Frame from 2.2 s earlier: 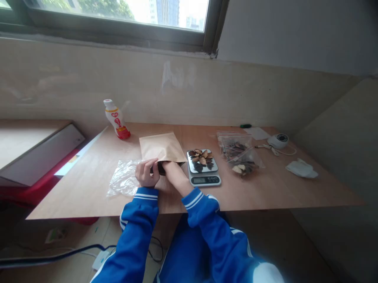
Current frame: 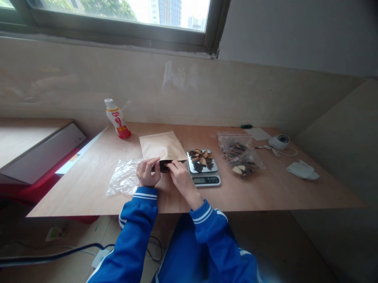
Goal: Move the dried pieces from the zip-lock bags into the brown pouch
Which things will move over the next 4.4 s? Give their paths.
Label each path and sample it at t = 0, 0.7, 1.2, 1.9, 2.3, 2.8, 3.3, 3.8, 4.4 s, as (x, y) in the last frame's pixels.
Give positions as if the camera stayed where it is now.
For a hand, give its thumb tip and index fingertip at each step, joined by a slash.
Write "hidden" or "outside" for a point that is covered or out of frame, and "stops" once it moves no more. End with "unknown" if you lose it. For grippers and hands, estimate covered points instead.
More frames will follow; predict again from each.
right hand: (171, 169)/(164, 165) (211, 168)/(208, 157) (221, 169)/(221, 160) (209, 175)/(206, 176) (209, 169)/(204, 171) (215, 169)/(210, 164) (227, 177)/(225, 173) stops

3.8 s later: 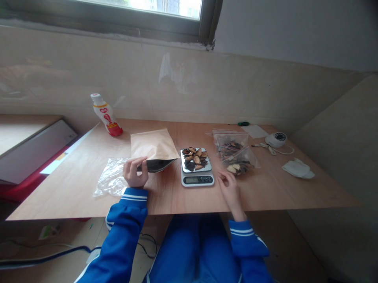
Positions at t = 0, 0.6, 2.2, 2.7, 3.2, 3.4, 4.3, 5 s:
brown paper pouch: (154, 148) (153, 148) (145, 156) (150, 164) (150, 157) (151, 153) (155, 144) (156, 144)
left hand: (145, 162)/(146, 159) (144, 161)/(145, 158) (147, 166)/(149, 159) (155, 182)/(159, 175) (148, 170)/(150, 163) (147, 163)/(149, 157) (151, 163)/(153, 159) (153, 164)/(154, 159)
right hand: (220, 177)/(218, 172) (220, 177)/(218, 172) (156, 167)/(151, 165) unknown

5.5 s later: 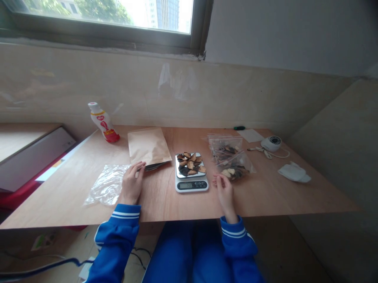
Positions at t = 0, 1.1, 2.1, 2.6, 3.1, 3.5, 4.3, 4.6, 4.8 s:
clear zip-lock bag: (108, 185) (132, 177) (160, 162) (162, 165) (165, 165) stops
left hand: (144, 167)/(145, 163) (133, 191)/(128, 183) (163, 174)/(158, 172) (158, 175)/(156, 172) (159, 173)/(157, 171) stops
right hand: (218, 176)/(214, 177) (190, 193)/(185, 189) (197, 174)/(192, 168) (196, 172)/(193, 171) (198, 169)/(194, 168) (201, 166)/(198, 164) (194, 165)/(192, 155) (198, 163)/(192, 162) (200, 158)/(194, 156)

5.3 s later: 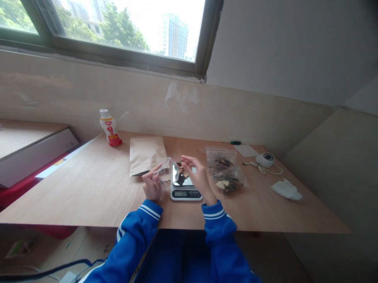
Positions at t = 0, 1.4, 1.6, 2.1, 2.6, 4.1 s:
right hand: (184, 164)/(181, 158) (187, 177)/(187, 174) (190, 174)/(191, 173) (168, 169)/(167, 160) (178, 178)/(175, 170) (181, 179)/(180, 172)

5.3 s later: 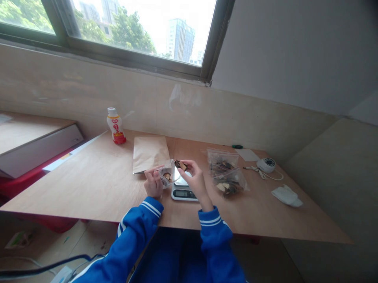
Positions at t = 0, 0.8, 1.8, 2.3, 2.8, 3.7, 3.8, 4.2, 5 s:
clear zip-lock bag: hidden (166, 172) (163, 171) (163, 172) (163, 172) (176, 209) (184, 197) (190, 204) (200, 215)
pile of dried brown slices: (181, 166) (166, 175) (163, 173) (161, 173) (161, 172) (176, 228) (186, 215) (198, 233) (221, 276)
right hand: (180, 169)/(181, 163) (178, 168)/(176, 163) (176, 158)/(170, 155) (181, 168)/(177, 165) (178, 162)/(175, 153) (203, 190)/(197, 195) (213, 190)/(206, 200) (215, 191)/(209, 199) (236, 211)/(228, 203)

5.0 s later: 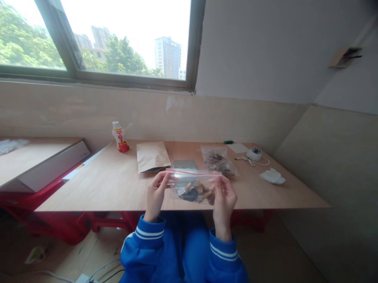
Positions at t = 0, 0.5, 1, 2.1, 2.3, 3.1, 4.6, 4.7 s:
clear zip-lock bag: (193, 187) (190, 187) (189, 186) (183, 185) (185, 187) (186, 190) stops
pile of dried brown slices: (194, 192) (192, 191) (190, 189) (183, 189) (185, 190) (187, 194) stops
left hand: (170, 174)/(173, 176) (166, 175)/(166, 176) (167, 176)/(169, 177) (164, 176)/(164, 177) (166, 177)/(167, 179) (168, 178)/(167, 182) (171, 183)/(169, 184) (171, 183)/(170, 182)
right hand: (217, 179)/(213, 178) (211, 179)/(207, 180) (210, 178)/(209, 178) (201, 177)/(201, 176) (202, 177)/(202, 176) (205, 179)/(203, 180) (199, 182)/(198, 183) (200, 182)/(198, 183)

